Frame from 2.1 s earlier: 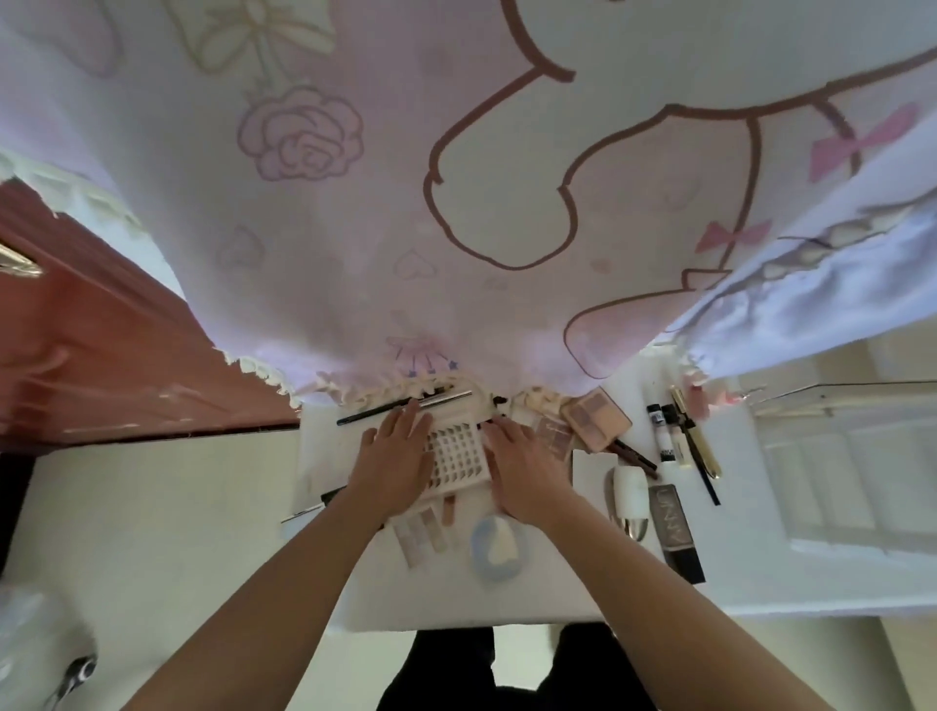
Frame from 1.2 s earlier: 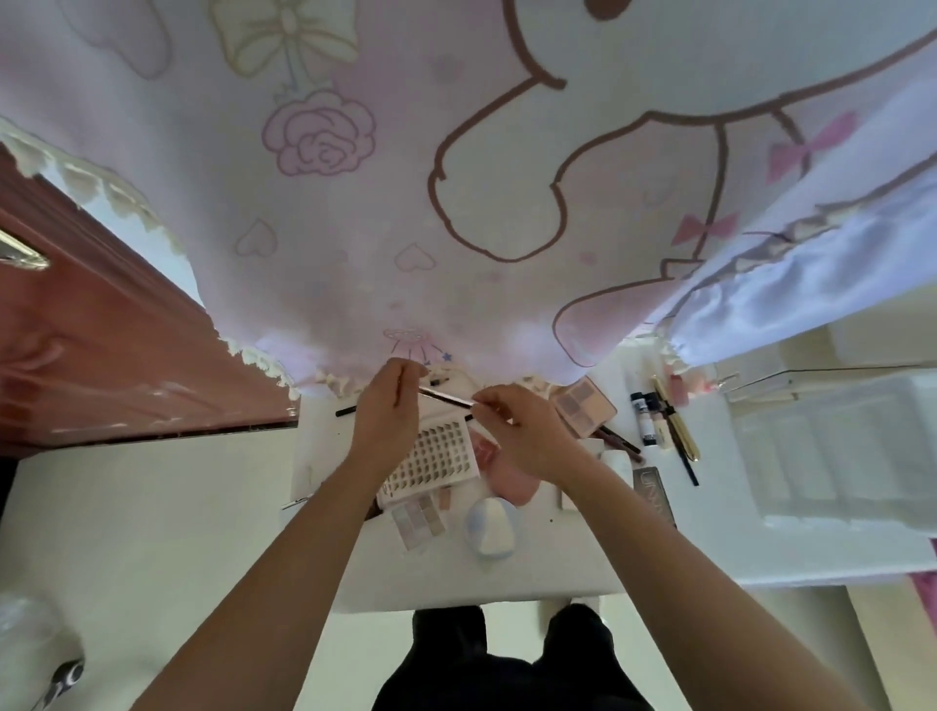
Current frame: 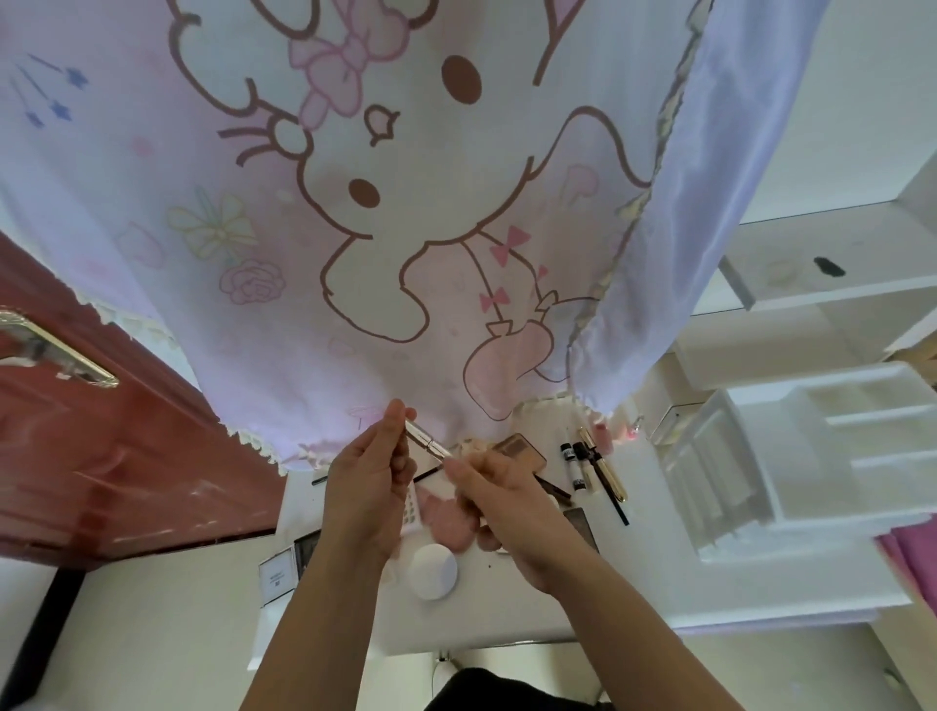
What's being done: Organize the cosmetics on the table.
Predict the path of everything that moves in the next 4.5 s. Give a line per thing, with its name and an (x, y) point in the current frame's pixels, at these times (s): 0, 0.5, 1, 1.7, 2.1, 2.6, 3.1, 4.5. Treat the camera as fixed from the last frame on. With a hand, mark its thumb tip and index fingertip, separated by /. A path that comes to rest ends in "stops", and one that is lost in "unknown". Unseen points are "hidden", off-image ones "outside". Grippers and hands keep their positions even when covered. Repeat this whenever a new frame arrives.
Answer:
slim silver makeup pen: (433, 446) (434, 440) (447, 437) (581, 448) (643, 466) (642, 465) (634, 474) (634, 474)
round white powder jar: (432, 572) (432, 572) (432, 572) (432, 572) (432, 572) (432, 572) (432, 572) (407, 491)
left hand: (400, 406)/(421, 413) (394, 396)/(420, 403) (406, 394)/(431, 400) (547, 417)/(546, 438) (566, 538)/(555, 501) (547, 559)/(554, 509) (520, 583)/(536, 529) (424, 517)/(405, 469)
right hand: (447, 459)/(454, 476) (454, 452)/(457, 468) (472, 454)/(455, 447) (597, 479)/(597, 467) (657, 494)/(654, 489) (658, 511)/(657, 499) (619, 511)/(625, 486) (430, 467)/(424, 481)

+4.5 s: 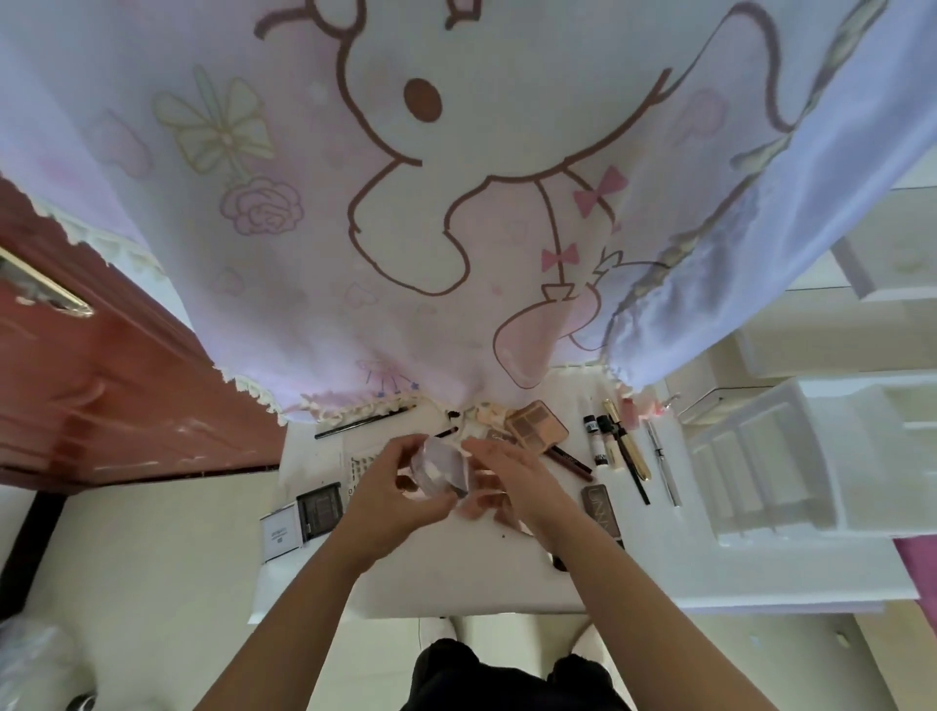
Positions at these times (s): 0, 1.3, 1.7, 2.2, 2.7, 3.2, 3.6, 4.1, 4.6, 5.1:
round white powder jar: (436, 466) (497, 477) (488, 476) (492, 482) (490, 484) (445, 485) (416, 520) (408, 530) (468, 552) (498, 555)
clear round jar lid: (455, 471) (514, 471) (504, 467) (515, 477) (515, 477) (542, 461) (507, 551) (490, 555) (502, 558) hidden
left hand: (459, 500)/(435, 442) (499, 472)/(510, 461) (486, 447)/(506, 436) (466, 452)/(507, 446) (466, 455)/(506, 449) (421, 465)/(451, 461) (394, 512)/(418, 495) (391, 517)/(407, 515) (448, 538)/(459, 543) (474, 538)/(485, 548)
right hand: (466, 445)/(456, 458) (507, 493)/(496, 420) (479, 481)/(495, 434) (497, 541)/(488, 420) (490, 538)/(499, 411) (519, 498)/(535, 415) (486, 583)/(504, 507) (481, 590)/(501, 528) (507, 597)/(525, 525) (503, 604)/(526, 541)

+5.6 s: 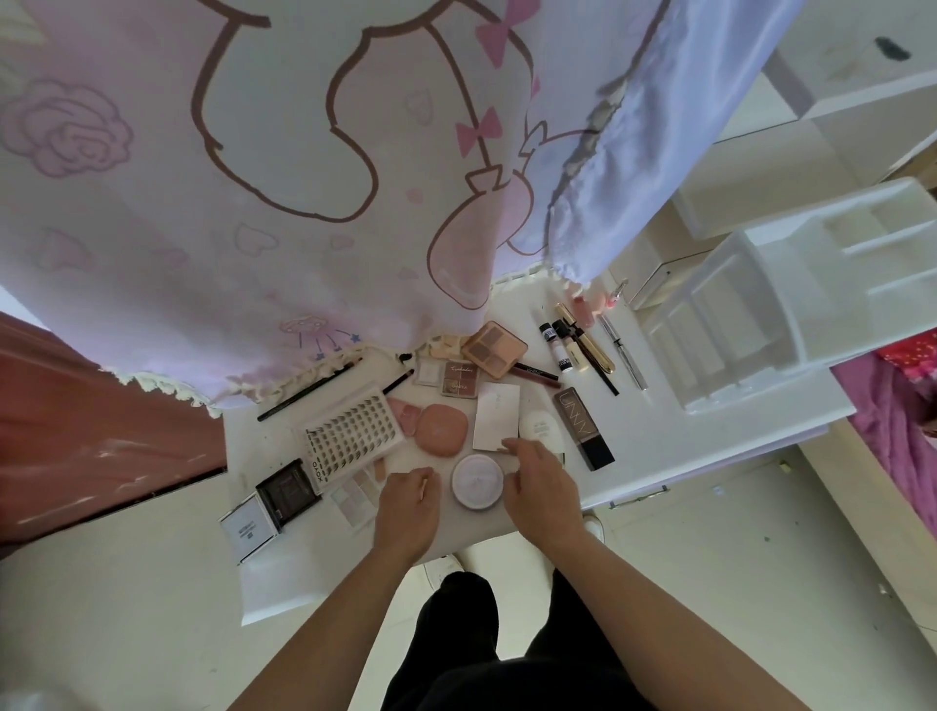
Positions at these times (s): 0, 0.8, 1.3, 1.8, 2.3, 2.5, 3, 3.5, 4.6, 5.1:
pink cushion compact: (441, 430) (438, 407) (445, 379) (443, 369) (444, 342) (441, 341) (454, 374) (459, 375) (467, 346) (454, 357)
round peach makeup puff: hidden hidden hidden hidden hidden hidden hidden hidden (445, 367) (425, 364)
left hand: (432, 474)/(439, 491) (344, 482)/(349, 473) (417, 363)/(448, 375) (443, 388)/(436, 350) (442, 382)/(430, 315) (431, 361)/(426, 307) (456, 359)/(469, 334) (441, 355)/(470, 350) (409, 345)/(440, 351) (430, 376)/(426, 354)
right hand: (514, 473)/(505, 439) (425, 434)/(446, 390) (446, 440)/(452, 337) (486, 380)/(487, 326) (486, 382)/(494, 333) (474, 391)/(487, 344) (476, 440)/(481, 360) (481, 436)/(465, 318) (546, 317)/(507, 343) (525, 356)/(496, 370)

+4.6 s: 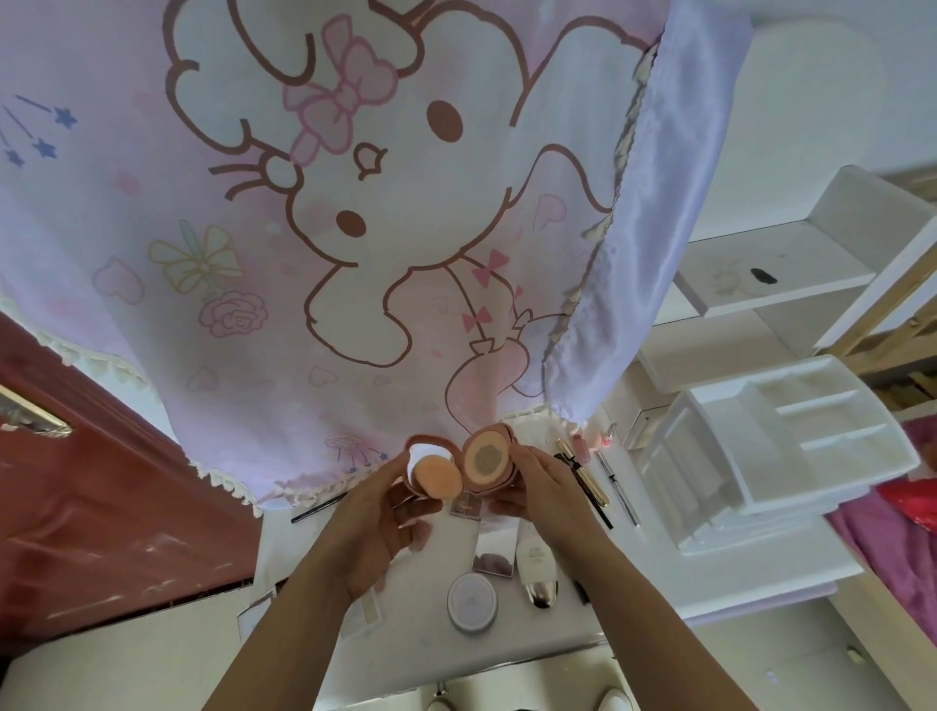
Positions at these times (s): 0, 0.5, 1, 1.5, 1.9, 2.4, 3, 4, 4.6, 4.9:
pink cushion compact: (463, 465) (451, 474) (452, 479) (482, 523) (476, 518) (470, 501) (542, 535) (643, 573) (647, 557) (646, 557)
round peach makeup puff: (438, 476) (425, 474) (432, 468) (469, 493) (491, 481) (487, 514) (561, 535) hidden hidden hidden
left hand: (413, 457)/(436, 465) (427, 484)/(427, 467) (409, 468)/(423, 473) (439, 482)/(458, 487) (437, 478)/(450, 480) (435, 471)/(449, 468) (513, 527)/(508, 524) (650, 600)/(634, 538) (665, 588)/(644, 533) (652, 587)/(641, 531)
right hand: (514, 444)/(485, 462) (498, 473)/(476, 482) (495, 486)/(478, 489) (477, 512)/(470, 468) (482, 488)/(498, 478) (490, 486)/(497, 479) (579, 532)/(576, 527) (688, 595)/(668, 567) (669, 547)/(639, 561) (666, 541)/(634, 550)

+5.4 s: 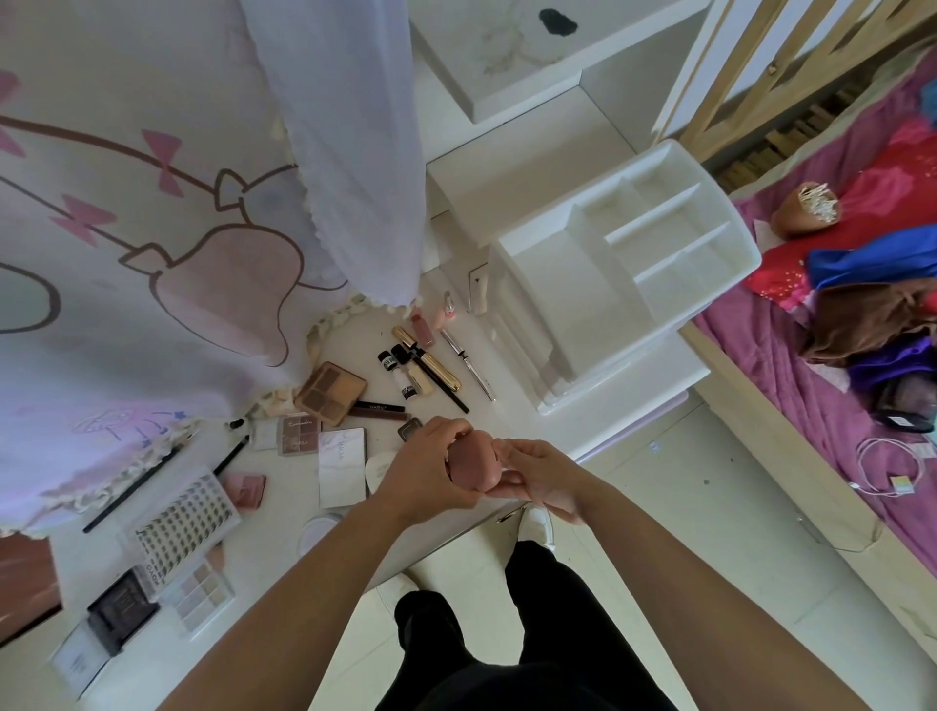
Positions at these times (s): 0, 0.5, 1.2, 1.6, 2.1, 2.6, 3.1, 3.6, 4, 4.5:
round white powder jar: (316, 534) (316, 534) (316, 534) (316, 534) (316, 534) (316, 534) (316, 534) (316, 534) (316, 549) (271, 546)
pink cushion compact: (474, 460) (478, 446) (474, 449) (489, 440) (502, 433) (505, 429) (507, 427) stops
round peach makeup puff: hidden hidden hidden (487, 446) (505, 436) (517, 429) stops
mirrored rectangular compact: (341, 468) (341, 468) (341, 468) (341, 468) (341, 468) (341, 468) (341, 468) (341, 468) (331, 477) (324, 481)
left hand: (481, 495)/(475, 439) (487, 463)/(487, 429) (478, 466)/(477, 470) (464, 455)/(468, 459) (477, 411)/(486, 428) (476, 422)/(484, 431) (387, 425)/(395, 425) (316, 527)/(335, 481) (294, 534)/(305, 497) (241, 545)/(246, 539)
right hand: (493, 442)/(470, 452) (494, 447)/(479, 441) (478, 456)/(474, 440) (506, 432)/(504, 434) (538, 434)/(537, 423) (511, 454)/(533, 421) (494, 451)/(522, 436) (359, 441)/(355, 413) (333, 442)/(327, 408) (294, 508)/(314, 457)

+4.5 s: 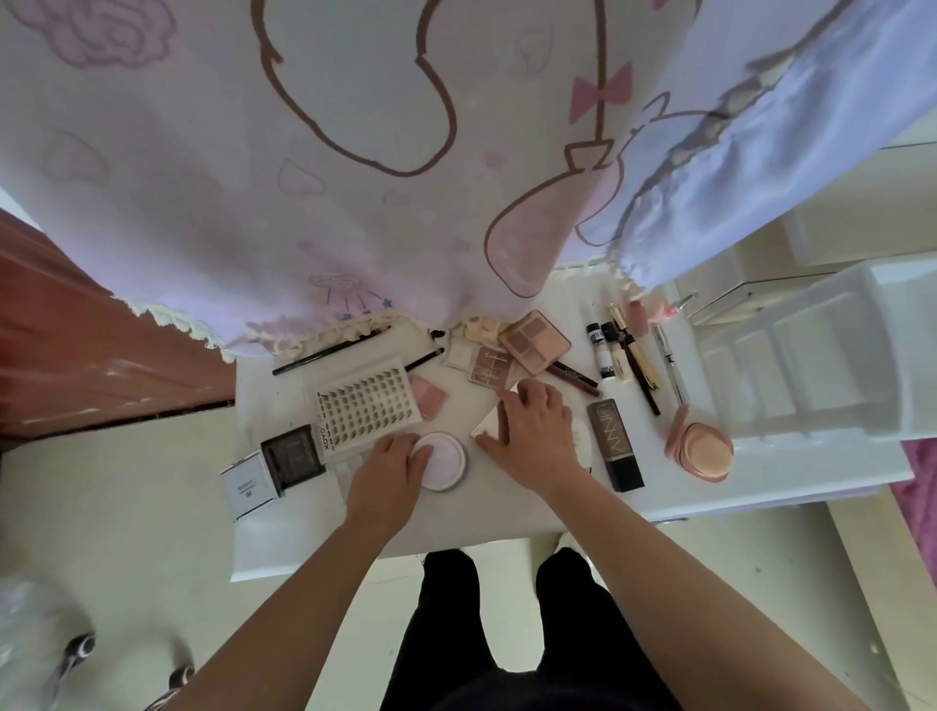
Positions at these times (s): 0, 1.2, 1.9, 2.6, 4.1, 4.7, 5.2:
round white powder jar: (439, 460) (447, 480) stops
mirrored rectangular compact: (495, 421) (495, 416) (521, 353) (539, 344) (511, 400) (511, 390) (529, 403)
left hand: (424, 448)/(417, 443) (502, 412)/(512, 397) (447, 266)/(515, 322) (545, 358)/(563, 343) (524, 408)/(565, 464) (512, 360)/(545, 361) (508, 322)/(556, 373)
right hand: (479, 435)/(504, 395) (477, 493)/(519, 322) (557, 419)/(546, 341) (574, 397)/(554, 316) (535, 441)/(525, 366) (580, 406)/(561, 342) (623, 354)/(558, 348)

